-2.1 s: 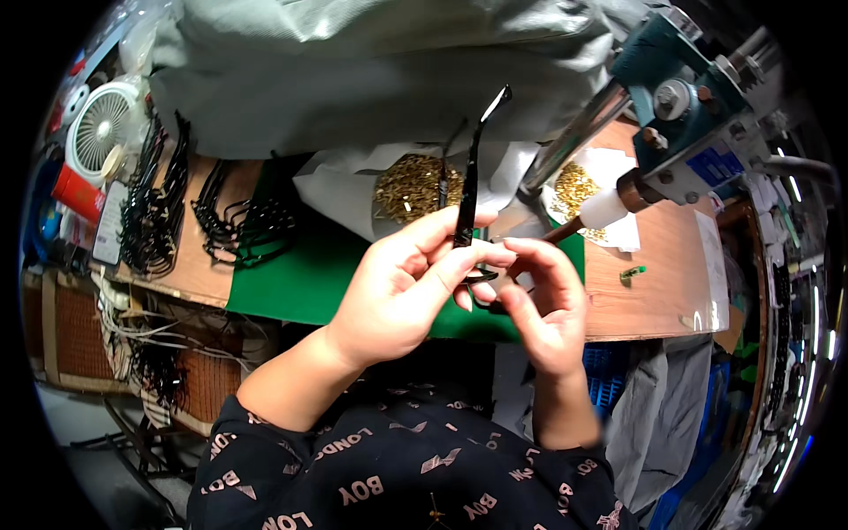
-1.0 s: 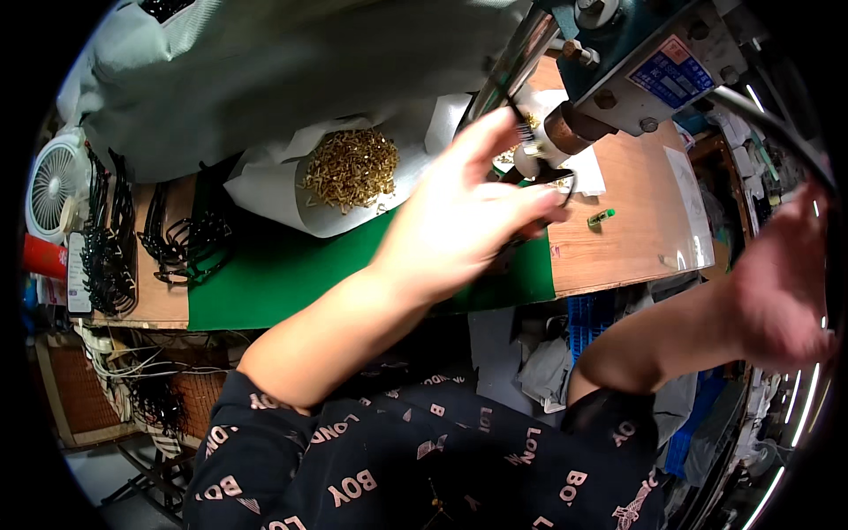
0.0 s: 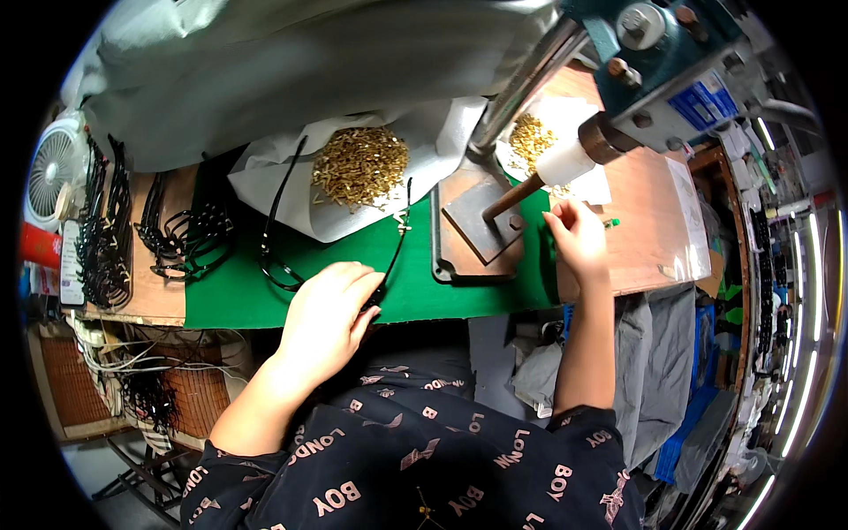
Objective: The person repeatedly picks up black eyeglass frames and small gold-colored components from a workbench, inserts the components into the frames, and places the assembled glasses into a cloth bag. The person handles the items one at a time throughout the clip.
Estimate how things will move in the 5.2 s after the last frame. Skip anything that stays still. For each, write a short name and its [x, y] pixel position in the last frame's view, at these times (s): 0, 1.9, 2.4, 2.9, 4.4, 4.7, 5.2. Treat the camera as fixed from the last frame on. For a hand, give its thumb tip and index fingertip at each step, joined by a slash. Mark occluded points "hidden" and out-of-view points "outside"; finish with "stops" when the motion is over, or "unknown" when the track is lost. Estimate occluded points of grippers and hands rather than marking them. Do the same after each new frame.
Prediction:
black eyeglass frame: [331, 262] [492, 194] [212, 226] [190, 242] hidden hidden hidden
small stack of black eyeglass frames: [183, 236] [183, 236] [183, 236] [151, 217] hidden hidden hidden
left hand: [377, 311]/[380, 275] [514, 255]/[513, 165] [233, 269]/[218, 257] [199, 253]/[171, 225] outside unknown
right hand: [546, 216]/[551, 219] [779, 238]/[785, 197] [608, 223]/[602, 190] [397, 249]/[384, 239] [469, 295]/[465, 289] [434, 296]/[431, 289] [413, 218]/[414, 207]

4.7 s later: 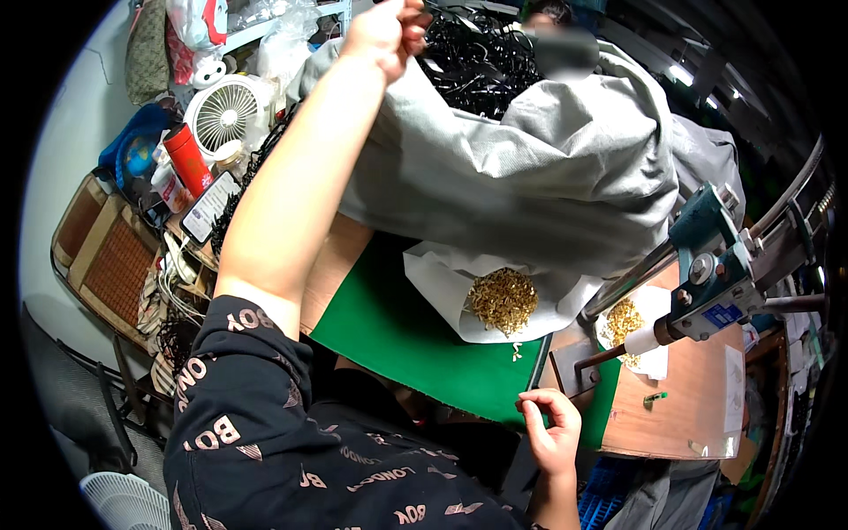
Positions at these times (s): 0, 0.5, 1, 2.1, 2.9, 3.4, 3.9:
black eyeglass frame: [431, 20] [409, 347] [373, 349] [504, 369] [551, 357] [645, 340] [642, 347]
metal press lever: [795, 303] [795, 303] [795, 303] [795, 303] [795, 303] [795, 303] [782, 325]
left hand: outside/[426, 14] [403, 379]/[422, 349] [331, 289]/[336, 274] [500, 396]/[515, 356] [543, 391]/[557, 357] [651, 362]/[651, 318] [632, 364]/[636, 306]
right hand: [525, 404]/[525, 399] [526, 348]/[530, 341] [529, 356]/[529, 353] [508, 405]/[519, 392] [548, 403]/[557, 386] [721, 352]/[725, 337] [789, 395]/[803, 346]

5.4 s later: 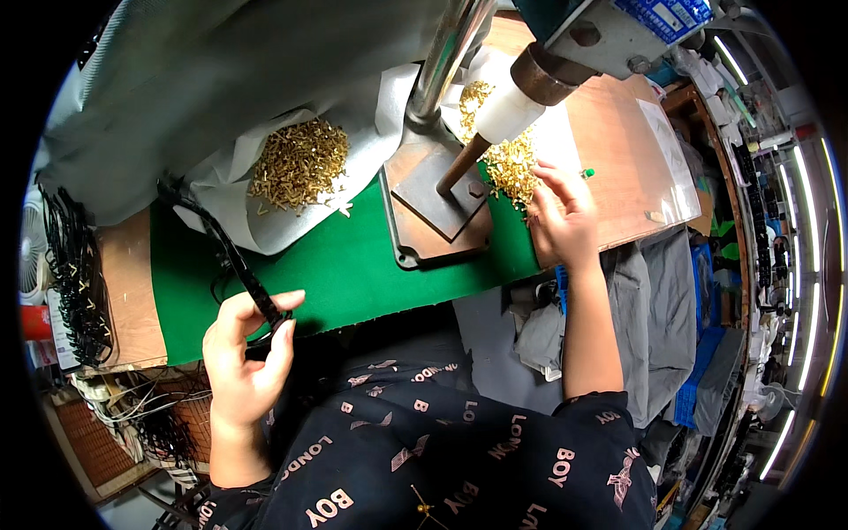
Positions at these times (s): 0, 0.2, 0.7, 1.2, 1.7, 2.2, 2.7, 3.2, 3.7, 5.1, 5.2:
black eyeglass frame: [245, 285] [253, 287] [342, 284] [375, 268] [330, 269] [348, 260] [350, 264] [429, 233] [489, 100] [152, 329] [152, 329]
small gold component: hidden hidden hidden [422, 304] [406, 289] hidden hidden hidden hidden hidden hidden
left hand: [292, 324]/[276, 303] [314, 355]/[278, 309] [394, 341]/[372, 275] [423, 329]/[400, 236] [386, 294]/[343, 206] [404, 316]/[370, 214] [400, 322]/[387, 221] [460, 304]/[450, 174] [559, 129]/[538, 84] unknown
right hand: [535, 194]/[534, 176] [531, 217]/[533, 211] [526, 219]/[532, 217] [429, 299]/[429, 292] [406, 283]/[401, 271] [407, 298]/[395, 282] [404, 301]/[424, 266] [463, 247]/[465, 257] unknown

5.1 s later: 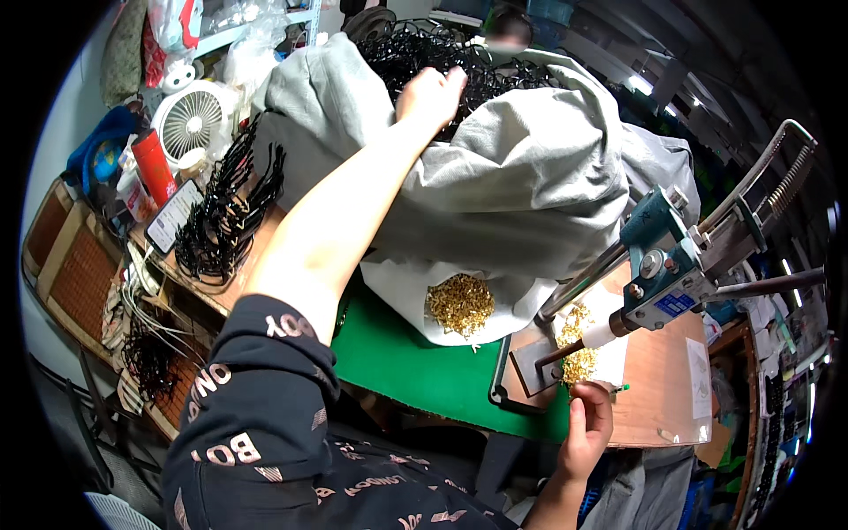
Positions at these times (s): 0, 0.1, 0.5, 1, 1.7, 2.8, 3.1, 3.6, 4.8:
black eyeglass frame: hidden hidden [408, 251] [378, 310] [421, 367] [406, 354] [448, 357] [479, 359] [572, 355]
black eyeglass frame: hidden [436, 49] [463, 140] [230, 141] hidden hidden hidden hidden hidden
left hand: [449, 76]/[434, 75] [419, 35]/[414, 40] [434, 78]/[453, 66] [197, 102]/[205, 112] [377, 374]/[377, 328] [430, 394]/[442, 345] [461, 396]/[477, 362] [485, 390]/[499, 362] [571, 326]/[578, 299]
right hand: [575, 404]/[579, 391] [572, 409]/[575, 397] [462, 374]/[480, 331] [483, 338]/[471, 331] [464, 343]/[451, 364] [465, 381]/[474, 375] [472, 403]/[479, 389] [492, 404]/[503, 389] [708, 372]/[707, 343]

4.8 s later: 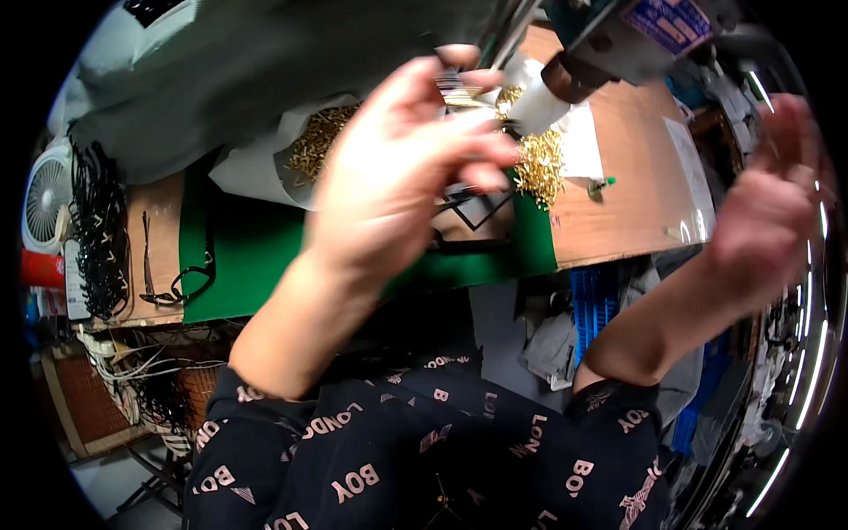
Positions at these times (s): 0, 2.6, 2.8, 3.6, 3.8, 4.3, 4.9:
black eyeglass frame: [470, 166] [535, 127] [434, 176] [165, 253] stops
left hand: [465, 109]/[470, 64] [568, 145]/[527, 76] [471, 220]/[471, 133] [160, 4]/outside [254, 20]/[261, 11] unknown

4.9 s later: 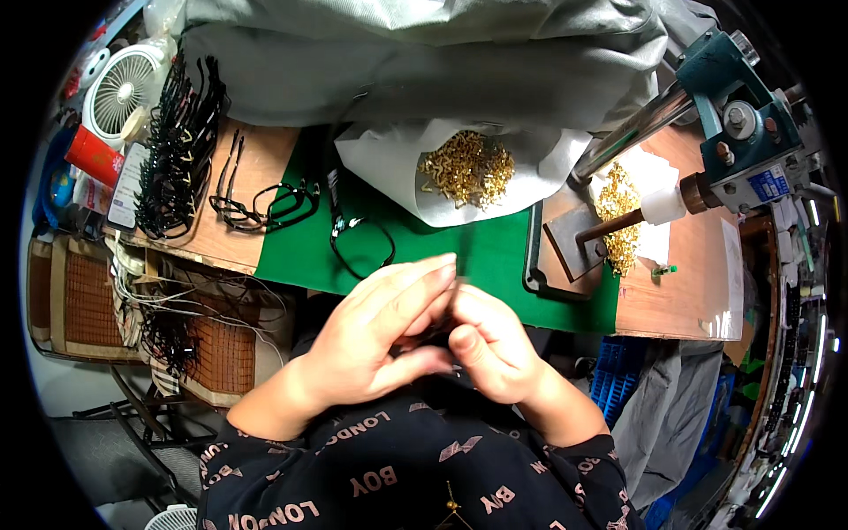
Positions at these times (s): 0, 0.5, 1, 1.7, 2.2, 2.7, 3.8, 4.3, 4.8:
black eyeglass frame: [364, 238] [331, 235] [397, 238] [449, 255] [470, 250] [620, 214] [626, 219] [464, 273] [443, 257]
small gold component: hidden hidden [464, 267] [483, 292] hidden hidden hidden hidden hidden
left hand: [425, 322]/[428, 249] [366, 304]/[358, 270] [431, 285]/[435, 234] [468, 308]/[495, 252] [490, 302]/[518, 248] [633, 243]/[638, 199] [642, 239]/[634, 162] [417, 263]/[452, 205] [468, 307]/[469, 284]
right hand: [438, 339]/[418, 320] [455, 210]/[470, 203] [464, 275]/[472, 267] [488, 303]/[489, 290] [494, 295]/[513, 269] [630, 277]/[623, 248] [811, 332]/[821, 265] [609, 275]/[613, 277] [603, 291]/[615, 293]

